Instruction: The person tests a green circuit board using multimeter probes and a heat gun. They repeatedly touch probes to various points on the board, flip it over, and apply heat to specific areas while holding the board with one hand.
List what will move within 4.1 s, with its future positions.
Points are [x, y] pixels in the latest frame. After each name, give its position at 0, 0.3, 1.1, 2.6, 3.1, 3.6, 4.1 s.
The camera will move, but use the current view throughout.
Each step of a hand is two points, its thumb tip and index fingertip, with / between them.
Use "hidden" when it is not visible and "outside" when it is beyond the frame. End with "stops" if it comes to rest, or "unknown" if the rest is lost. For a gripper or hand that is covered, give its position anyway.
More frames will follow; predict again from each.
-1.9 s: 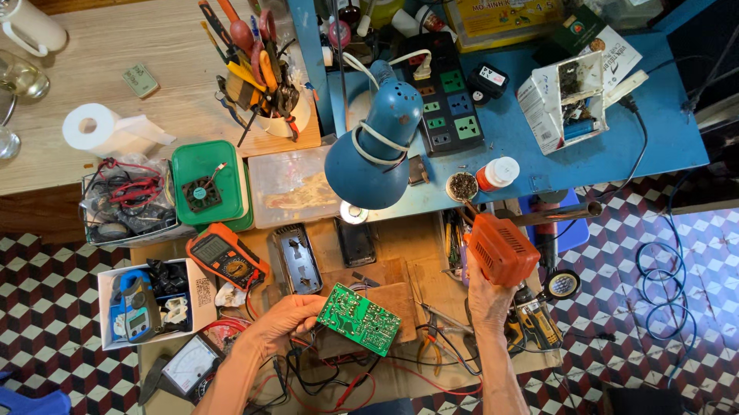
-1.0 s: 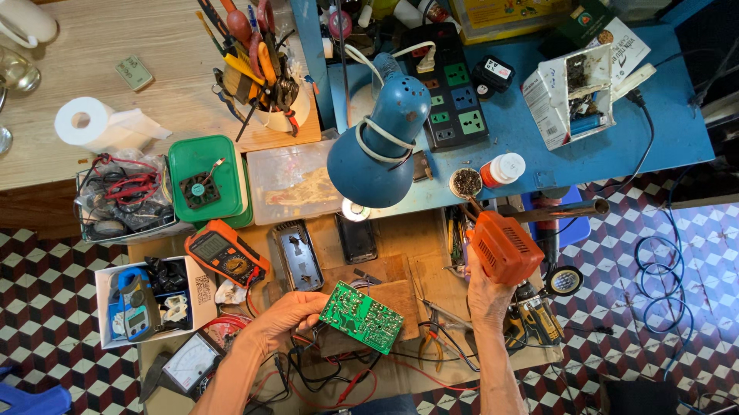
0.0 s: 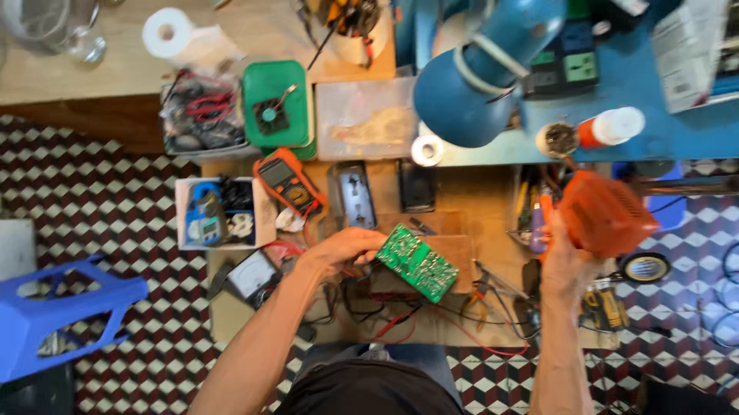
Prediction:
green circuit board: [417, 263] [431, 258] [439, 254] stops
orange soldering gun: [603, 214] [556, 306] [483, 317] [478, 311] stops
left hand: [386, 241]/[383, 252] [399, 237]/[397, 245] [408, 231]/[398, 240] stops
right hand: [556, 213]/[562, 212] [501, 299]/[511, 292] [438, 318]/[448, 310] [434, 313]/[443, 306] stops

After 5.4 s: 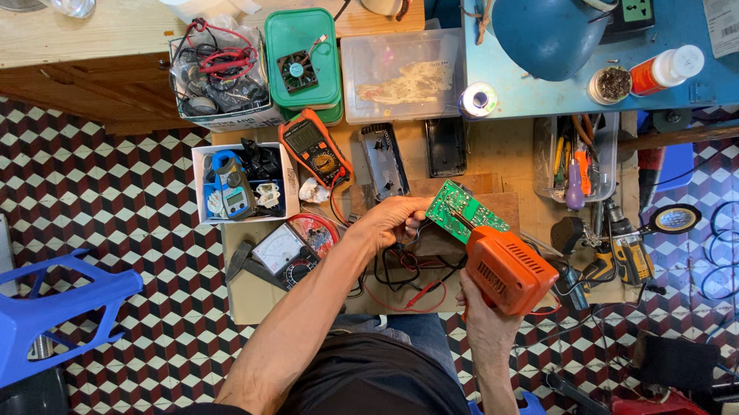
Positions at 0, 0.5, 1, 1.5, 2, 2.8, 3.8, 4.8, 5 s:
orange soldering gun: [509, 270] [510, 272] [509, 272] [521, 280] [563, 325] [575, 175] [593, 148] stops
small electronic component: hidden hidden hidden hidden hidden [426, 185] [461, 156] [475, 112] [470, 114]
left hand: [435, 198]/[419, 208] [434, 198]/[421, 208] [435, 198]/[422, 208] [417, 190]/[418, 200] [406, 182]/[404, 189] [408, 186]/[413, 185] [451, 149]/[451, 154] [472, 130]/[469, 114] [469, 133]/[467, 118]
right hand: [465, 280]/[492, 263] [465, 281]/[488, 264] [464, 280]/[489, 264] [477, 284]/[488, 272] [547, 329]/[563, 295] [556, 199]/[591, 194] [469, 162]/[473, 142] [482, 119]/[480, 110] [479, 120]/[477, 111]

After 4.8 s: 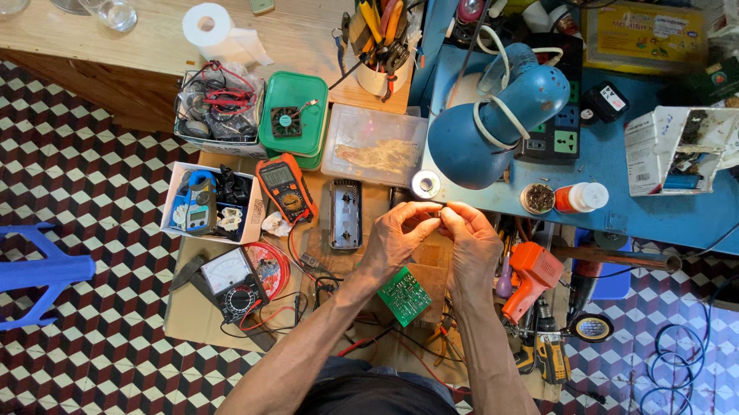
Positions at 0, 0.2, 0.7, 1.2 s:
small electronic component: [442, 205] [438, 206] [441, 212] [390, 217]
left hand: [435, 221]/[436, 206] [432, 223]/[433, 209] [408, 196]/[412, 195] [309, 213]/[315, 211]
right hand: [447, 213]/[449, 204] [444, 213]/[445, 204] [451, 215]/[444, 207] [412, 212]/[403, 208]

